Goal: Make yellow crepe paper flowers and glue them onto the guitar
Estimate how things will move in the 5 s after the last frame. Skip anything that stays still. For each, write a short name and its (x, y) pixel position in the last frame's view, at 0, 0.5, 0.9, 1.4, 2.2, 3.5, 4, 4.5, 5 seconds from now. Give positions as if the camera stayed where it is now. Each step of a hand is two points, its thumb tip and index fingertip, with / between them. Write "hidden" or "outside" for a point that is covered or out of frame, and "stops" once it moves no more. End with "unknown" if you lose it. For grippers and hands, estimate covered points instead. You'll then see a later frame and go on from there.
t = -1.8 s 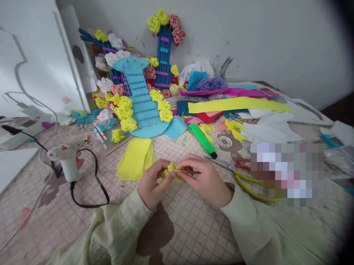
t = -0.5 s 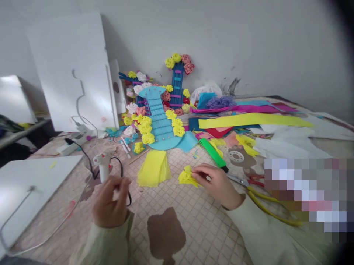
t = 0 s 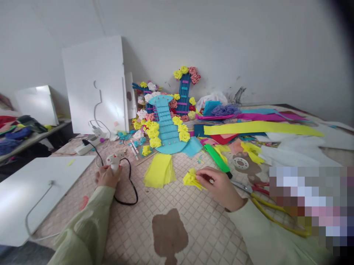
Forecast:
white hot glue gun: (114, 161) (148, 188) (182, 207) (184, 207) (180, 207) (120, 166) (114, 164) stops
left hand: (123, 167)/(116, 169) (146, 195)/(148, 184) (174, 222)/(175, 202) (178, 220)/(176, 206) (174, 219)/(173, 206) (133, 176)/(132, 171) (121, 169)/(114, 169) (152, 191)/(153, 181) (196, 178)/(193, 175)

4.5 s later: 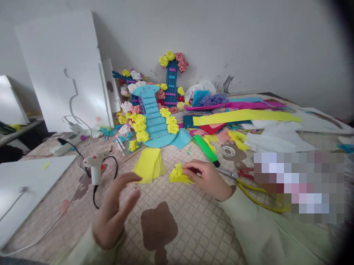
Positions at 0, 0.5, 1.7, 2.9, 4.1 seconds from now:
thin wooden stick: hidden (195, 171) (191, 174) (188, 171) (184, 170)
left hand: (136, 189)/(138, 179) (183, 171)/(180, 168) (179, 174)/(179, 172) (176, 171)/(173, 171) (175, 171)/(174, 171)
right hand: (185, 171)/(182, 172) (187, 169)/(183, 169) (184, 174)/(182, 173) (184, 172)/(181, 170) (178, 172)/(179, 176)

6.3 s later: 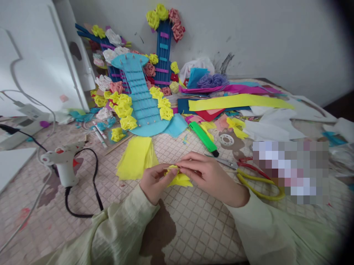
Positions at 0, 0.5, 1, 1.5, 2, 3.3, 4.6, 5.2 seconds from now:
yellow crepe paper flower: (178, 176) (177, 177) (179, 178) (179, 178) (178, 179) (178, 176) (177, 172) (181, 168)
thin wooden stick: (184, 168) (182, 168) (188, 167) (187, 168) (191, 167) (186, 168) (188, 168) hidden
left hand: (177, 171)/(180, 170) (176, 170)/(180, 168) (178, 175)/(182, 171) (177, 173)/(182, 167) (176, 170)/(181, 166) (176, 170)/(180, 169) (176, 169)/(175, 167) (89, 179)/(84, 177)
right hand: (184, 169)/(172, 166) (183, 169)/(173, 167) (182, 168)/(178, 167) (181, 171)/(174, 168) (182, 170)/(173, 169) (180, 170)/(175, 167) (182, 167)/(176, 169) (187, 162)/(182, 165)

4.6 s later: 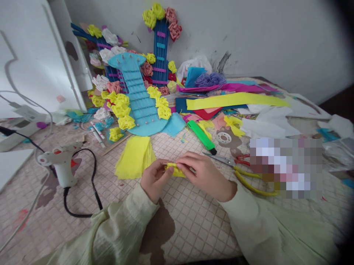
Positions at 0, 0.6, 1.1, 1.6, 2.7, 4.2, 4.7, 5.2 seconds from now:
white hot glue gun: (61, 160) (61, 160) (56, 164) (44, 171) (167, 203) (114, 184) (63, 153) (68, 156)
yellow crepe paper flower: (175, 170) (179, 166) (179, 167) (181, 166) (184, 165) (183, 165) stops
left hand: (174, 168)/(173, 165) (87, 178)/(81, 176) unknown
right hand: (180, 165)/(174, 167) (184, 160)/(180, 163) (185, 161)/(181, 165) (187, 159)/(182, 163) stops

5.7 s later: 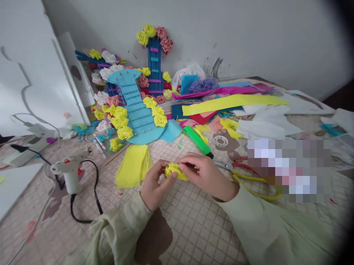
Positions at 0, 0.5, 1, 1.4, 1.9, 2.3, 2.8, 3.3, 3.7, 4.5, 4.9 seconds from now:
yellow crepe paper flower: (174, 172) (171, 172) (169, 172) (170, 174) (169, 169) (167, 167) (167, 168) (163, 163) (170, 176) (168, 178) (167, 183)
thin wooden stick: hidden hidden hidden hidden (188, 170) (192, 168) (193, 169) (189, 161) (186, 172) (184, 175) (181, 177)
left hand: (175, 174)/(174, 168) (174, 175)/(172, 170) (173, 177)/(173, 171) (174, 179)/(174, 171) (172, 174)/(170, 168) (167, 170)/(164, 164) (168, 169)/(165, 164) (161, 167)/(156, 162) (175, 183)/(174, 172) (170, 184)/(170, 175) (172, 191)/(172, 181)
right hand: (181, 166)/(176, 169) (180, 168)/(175, 170) (178, 172)/(174, 171) (177, 172)/(174, 172) (179, 170)/(173, 165) (183, 168)/(177, 167) (181, 168)/(175, 169) (180, 167)/(179, 159) (179, 174)/(176, 170) (173, 181)/(172, 176) (174, 184)/(175, 181)

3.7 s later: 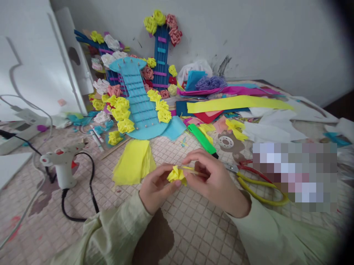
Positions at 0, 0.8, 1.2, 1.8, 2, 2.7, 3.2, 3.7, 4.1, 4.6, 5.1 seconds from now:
yellow crepe paper flower: (176, 175) (175, 178) (173, 183) (180, 187) (178, 187) (172, 179) (172, 177) (169, 174) (170, 178) stops
thin wooden stick: (195, 172) (194, 175) (189, 177) (186, 178) (187, 178) (188, 176) (186, 174) (188, 175) (188, 173) stops
left hand: (181, 183)/(181, 171) (176, 184)/(178, 174) (179, 192)/(180, 181) (179, 188)/(181, 186) (178, 188)/(181, 186) (176, 180)/(172, 180) (177, 179)/(180, 173) (171, 175)/(172, 170) (172, 176)/(173, 172) (172, 176)/(174, 173) (174, 181)/(177, 173)
right hand: (187, 173)/(184, 169) (182, 181)/(180, 176) (182, 184)/(183, 182) (181, 186)/(184, 184) (181, 183)/(184, 183) (179, 179)/(182, 181) (180, 176)/(180, 178) (181, 176)/(172, 171) (182, 175)/(171, 171) (182, 176)/(172, 172) (179, 175)/(176, 170)

